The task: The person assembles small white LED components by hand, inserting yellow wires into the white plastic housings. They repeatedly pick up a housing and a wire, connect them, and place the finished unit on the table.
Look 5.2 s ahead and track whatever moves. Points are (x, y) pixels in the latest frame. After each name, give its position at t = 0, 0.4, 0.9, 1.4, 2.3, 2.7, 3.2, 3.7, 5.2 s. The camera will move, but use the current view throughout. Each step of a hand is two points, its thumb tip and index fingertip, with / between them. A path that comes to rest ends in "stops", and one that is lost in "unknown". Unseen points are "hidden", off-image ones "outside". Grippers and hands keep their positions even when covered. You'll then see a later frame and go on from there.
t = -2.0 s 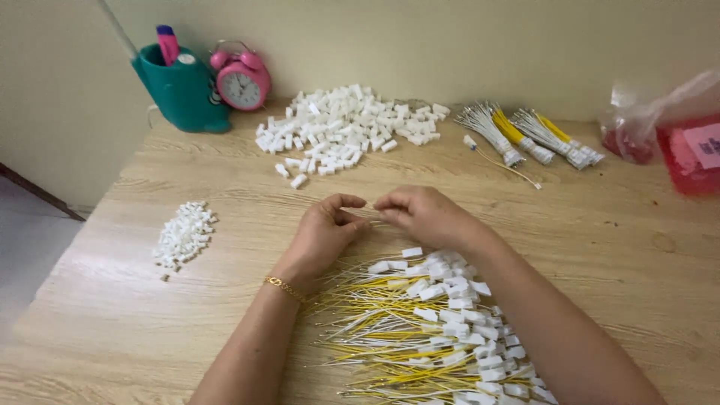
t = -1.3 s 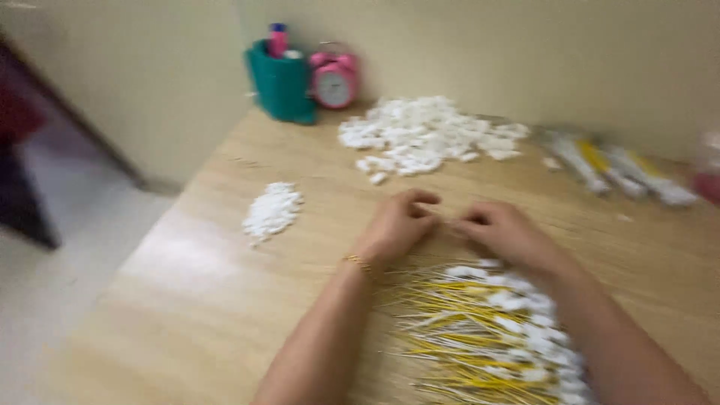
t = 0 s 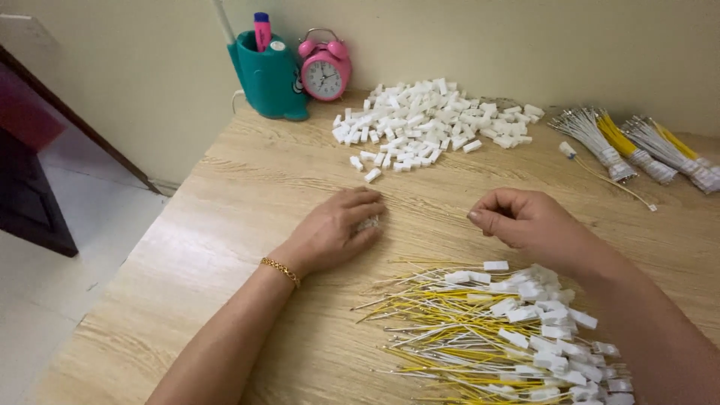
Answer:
yellow-white wire pair with white housing: (461, 216) (475, 215) (485, 212) (486, 219) (528, 226) (552, 212) (540, 199) (502, 229) (517, 215)
left hand: (380, 230)/(386, 207) (412, 179)/(416, 169) (396, 177)/(395, 178) (390, 190)/(391, 195) (390, 192)/(389, 190) (498, 234)/(507, 229) (522, 259)/(533, 252) (483, 214)/(490, 207) (485, 199)/(489, 195)
right hand: (475, 216)/(475, 228) (491, 216)/(488, 222) (495, 216)/(492, 223) (492, 221)/(490, 230) (512, 200)/(510, 203) (535, 158)/(532, 163) (544, 200)/(546, 205) (512, 231)/(510, 235) (524, 205)/(516, 238)

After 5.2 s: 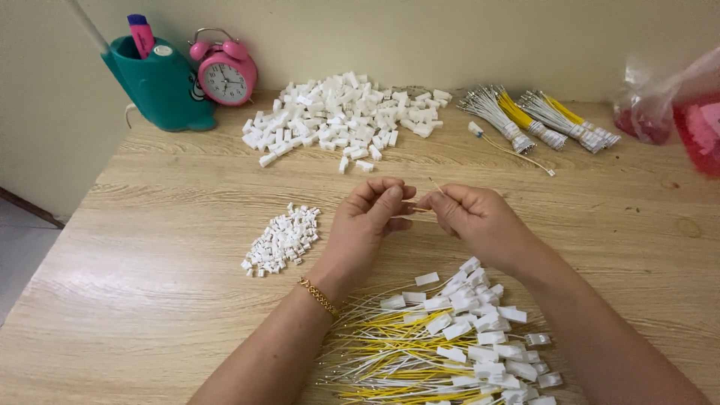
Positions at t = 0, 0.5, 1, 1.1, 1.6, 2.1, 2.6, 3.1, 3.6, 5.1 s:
yellow-white wire pair with white housing: (429, 200) (418, 207) (423, 214) (423, 214) (432, 213) (452, 212) (451, 212) (450, 210) (451, 211) (425, 199)
small white connector: hidden hidden (405, 192) (406, 193) (414, 201) (417, 206) (414, 206) (411, 203) (412, 205) (404, 199)
left hand: (397, 189)/(401, 184) (412, 196)/(408, 186) (399, 193)/(403, 184) (400, 195)/(405, 184) (408, 203)/(414, 191) (413, 209)/(418, 198) (411, 207)/(416, 199) (405, 204)/(411, 198) (406, 205)/(413, 199) (397, 199)/(404, 194)
right hand: (433, 190)/(431, 224) (416, 212)/(420, 220) (428, 204)/(423, 206) (428, 203)/(424, 206) (434, 206)/(431, 211) (434, 212)/(435, 218) (432, 212)/(431, 216) (435, 215)/(432, 216) (435, 214)/(432, 216) (431, 207)/(430, 207)

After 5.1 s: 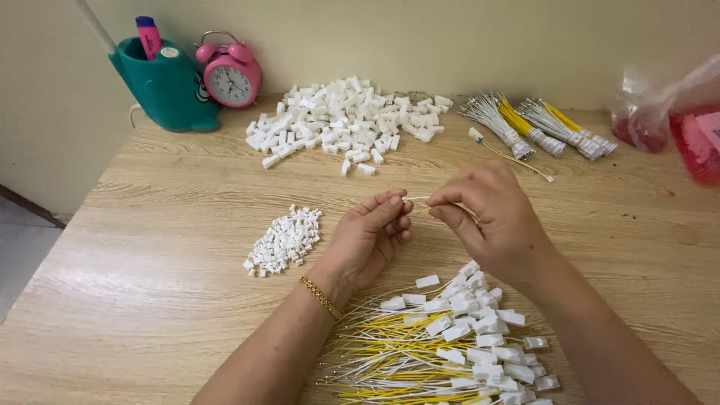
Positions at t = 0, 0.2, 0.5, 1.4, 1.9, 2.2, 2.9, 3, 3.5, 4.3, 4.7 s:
yellow-white wire pair with white housing: (425, 199) (425, 200) (425, 203) (430, 206) (422, 207) (420, 207) (448, 194) (448, 197) (443, 204) (424, 212) (424, 212)
yellow-white wire pair with white housing: (405, 287) (405, 287) (405, 287) (405, 287) (405, 287) (405, 287) (405, 287) (405, 287) (405, 287) (419, 286) (410, 262)
small white connector: (404, 199) (406, 200) (409, 201) (413, 205) (414, 207) (414, 206) (435, 189) (433, 191) (425, 198) (419, 210) (419, 210)
left hand: (398, 199)/(404, 195) (400, 200)/(407, 196) (402, 202)/(409, 197) (405, 206)/(412, 201) (408, 206)/(414, 202) (409, 204)/(414, 201) (397, 204)/(389, 177) (390, 201)/(383, 175) (428, 287)/(425, 263) (400, 260)/(408, 249) (405, 226)/(409, 229)
right hand: (431, 207)/(430, 207) (431, 210)/(430, 212) (433, 208)/(433, 207) (431, 205)/(435, 210) (428, 209)/(429, 211) (427, 207)/(428, 213) (453, 213)/(446, 200) (458, 214)/(453, 205) (461, 212)/(454, 206) (435, 286)/(432, 268) (445, 266)/(443, 257)

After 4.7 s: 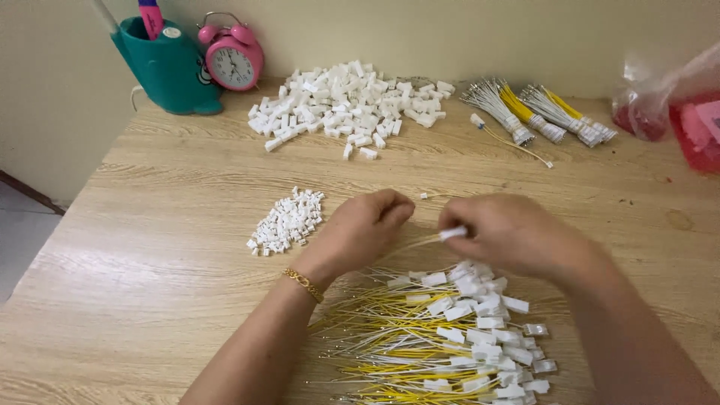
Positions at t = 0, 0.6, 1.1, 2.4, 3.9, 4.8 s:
yellow-white wire pair with white housing: (422, 242) (465, 202) (431, 216) (401, 221) (420, 218) (427, 216)
left hand: (411, 212)/(414, 216) (408, 212)/(416, 213) (414, 219)/(415, 220) (317, 175)/(315, 168) (395, 197)/(402, 187) (402, 203)/(411, 198)
right hand: (450, 252)/(448, 244) (515, 175)/(501, 191) (443, 208)/(436, 211) (427, 203)/(431, 215) (439, 207)/(436, 215) (438, 211)/(437, 217)

